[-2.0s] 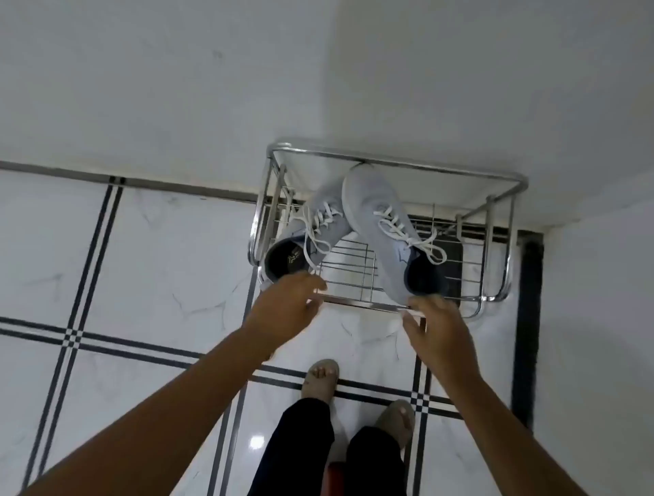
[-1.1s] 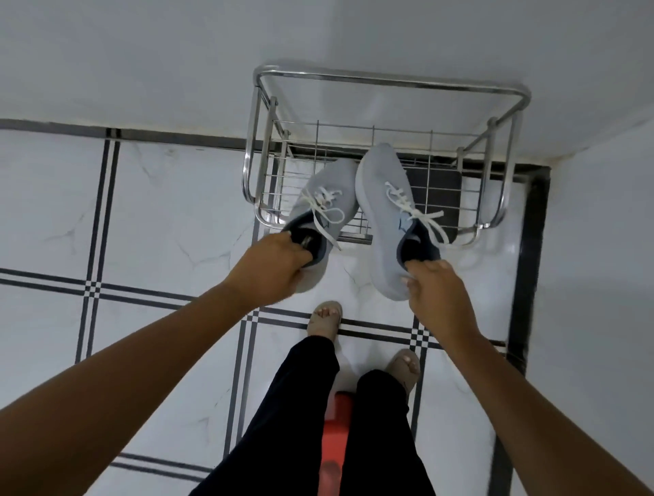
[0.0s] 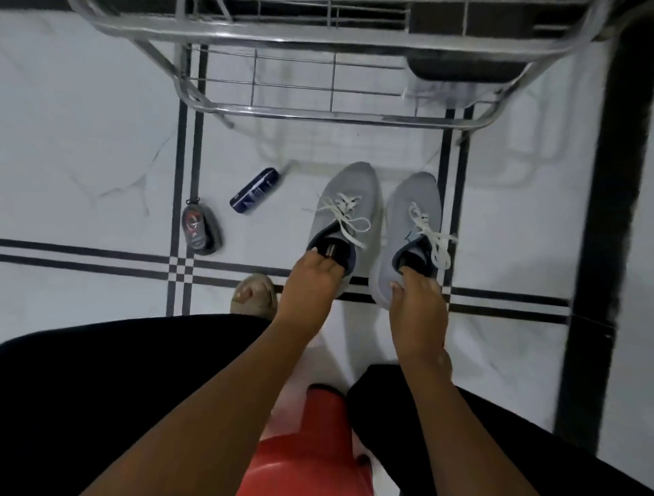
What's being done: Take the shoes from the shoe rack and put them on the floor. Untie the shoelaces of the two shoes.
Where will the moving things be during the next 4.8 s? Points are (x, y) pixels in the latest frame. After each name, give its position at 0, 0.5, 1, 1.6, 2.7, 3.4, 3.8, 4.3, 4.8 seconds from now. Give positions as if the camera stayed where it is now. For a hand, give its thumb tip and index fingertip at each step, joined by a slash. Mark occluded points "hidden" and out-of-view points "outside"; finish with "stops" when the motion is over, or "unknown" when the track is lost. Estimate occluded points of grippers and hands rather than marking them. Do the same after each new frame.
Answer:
grey sneaker: (342, 225) (347, 225) (322, 299) (319, 304) (323, 312) (320, 310) (319, 306) stops
grey sneaker: (412, 237) (407, 231) (374, 324) (361, 356) stops
white shoelace: (344, 213) (346, 225) (321, 298) (315, 301) (327, 302) (321, 305) (319, 302) stops
left hand: (320, 288)/(330, 292) (334, 289)/(345, 278) (318, 342)/(316, 339) (311, 322)/(308, 307) (317, 311)/(317, 311) (265, 290)/(242, 288) (311, 316)/(300, 310) (321, 316)/(325, 305) (329, 308)/(316, 318)
right hand: (395, 295)/(401, 279) (374, 279)/(378, 260) (365, 339)/(358, 323) (327, 325)/(331, 323) (332, 317)/(326, 314) (385, 294)/(411, 277) (331, 321)/(334, 318) (338, 318)/(334, 318) (339, 317)/(335, 314)

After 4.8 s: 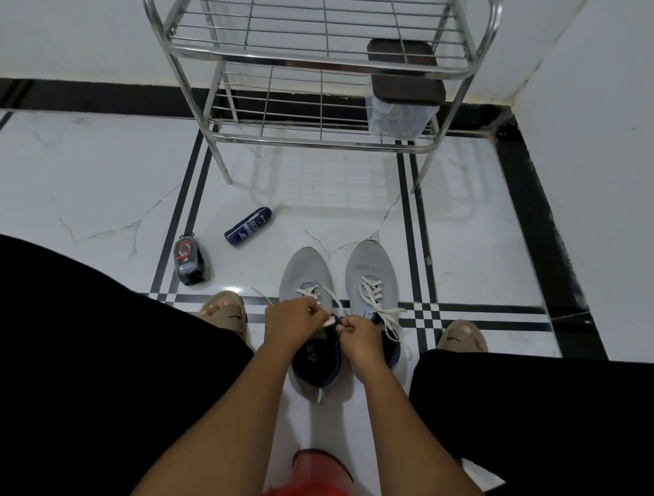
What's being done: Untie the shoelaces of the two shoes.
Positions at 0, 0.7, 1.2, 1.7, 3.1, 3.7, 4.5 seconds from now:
white shoelace: (315, 299) (311, 305) (313, 300) (316, 305) (313, 311) stops
left hand: (328, 304)/(314, 322) (269, 287)/(232, 291) (296, 325)/(296, 327) (296, 328)/(295, 337) (299, 304)/(299, 328) (306, 300)/(301, 302) (297, 325)/(296, 330)
right hand: (337, 329)/(332, 328) (341, 327)/(340, 325) (314, 327)/(307, 321) (308, 320)/(309, 323) (329, 339)/(329, 348) (339, 332)/(335, 335) (341, 337)/(339, 342)

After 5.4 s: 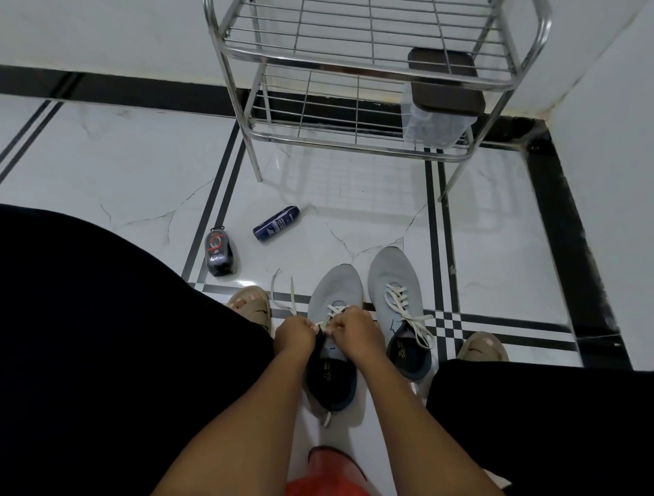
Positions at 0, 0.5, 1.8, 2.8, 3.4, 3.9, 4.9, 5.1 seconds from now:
white shoelace: (332, 315) (334, 317) (337, 332) (344, 325) (338, 322) stops
left hand: (312, 327)/(313, 332) (314, 327)/(315, 333) (335, 313)/(327, 328) (337, 319)/(337, 319) (330, 299)/(321, 299) (341, 317)/(335, 325) (324, 325)/(312, 322) (311, 326)/(307, 322)
right hand: (329, 327)/(328, 328) (332, 333)/(334, 336) (364, 333)/(368, 334) (353, 342)/(351, 349) (356, 338)/(354, 350) (359, 343)/(365, 356) (362, 354)/(362, 353) (362, 355)/(363, 351)

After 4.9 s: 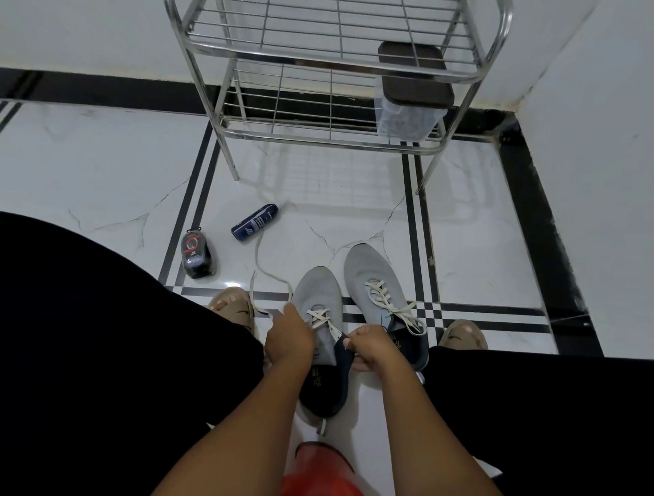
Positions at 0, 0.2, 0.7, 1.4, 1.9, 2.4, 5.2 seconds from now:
left hand: (306, 321)/(294, 318) (294, 322)/(290, 319) (304, 327)/(301, 338) stops
right hand: (345, 348)/(345, 346) (346, 349)/(345, 345) (327, 324)/(316, 315) (338, 312)/(332, 317) (327, 326)/(325, 331) (345, 302)/(340, 308) (349, 344)/(343, 346)

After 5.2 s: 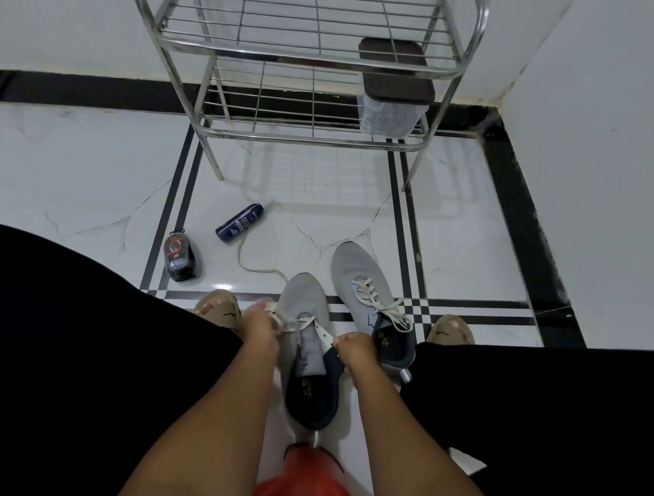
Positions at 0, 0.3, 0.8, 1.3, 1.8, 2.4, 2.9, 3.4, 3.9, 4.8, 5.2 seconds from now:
white shoelace: hidden (299, 320) (294, 322) (286, 323) (297, 325) (296, 325) (307, 323) (313, 322) (313, 320) (306, 318) (280, 309)
right hand: (336, 344)/(331, 346) (336, 346)/(334, 343) (324, 328)/(318, 313) (314, 327)/(319, 331) (342, 295)/(336, 303) (312, 328)/(314, 333) (330, 305)/(337, 296) (332, 349)/(327, 361) (331, 346)/(323, 349) stops

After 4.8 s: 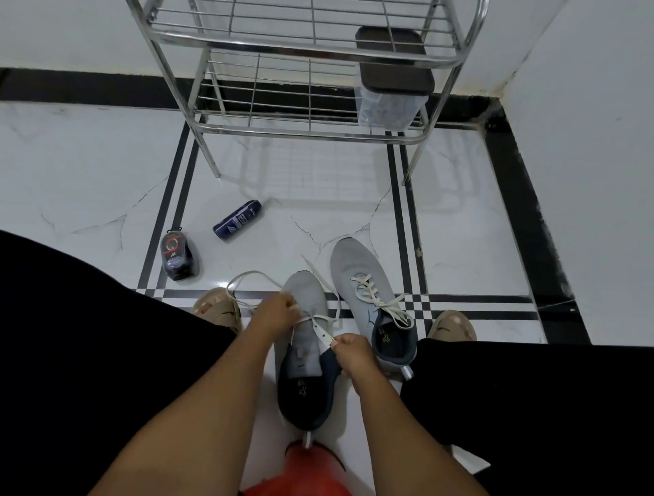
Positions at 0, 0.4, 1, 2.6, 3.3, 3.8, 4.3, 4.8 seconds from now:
white shoelace: (305, 316) (278, 307) (306, 316) (266, 296) (301, 303) (296, 303) (311, 293) (314, 274)
left hand: (294, 310)/(293, 313) (241, 293)/(249, 288) (293, 320)/(296, 312) (291, 339)/(286, 338) (281, 335)/(281, 337) (284, 333)/(280, 336) (277, 335)/(277, 338) (273, 334)/(275, 337)
right hand: (334, 343)/(328, 344) (332, 344)/(326, 345) (332, 347)/(328, 351) (330, 325)/(324, 321) (348, 287)/(335, 283) (308, 323)/(309, 320) (350, 247)/(347, 257) (344, 290)/(339, 292)

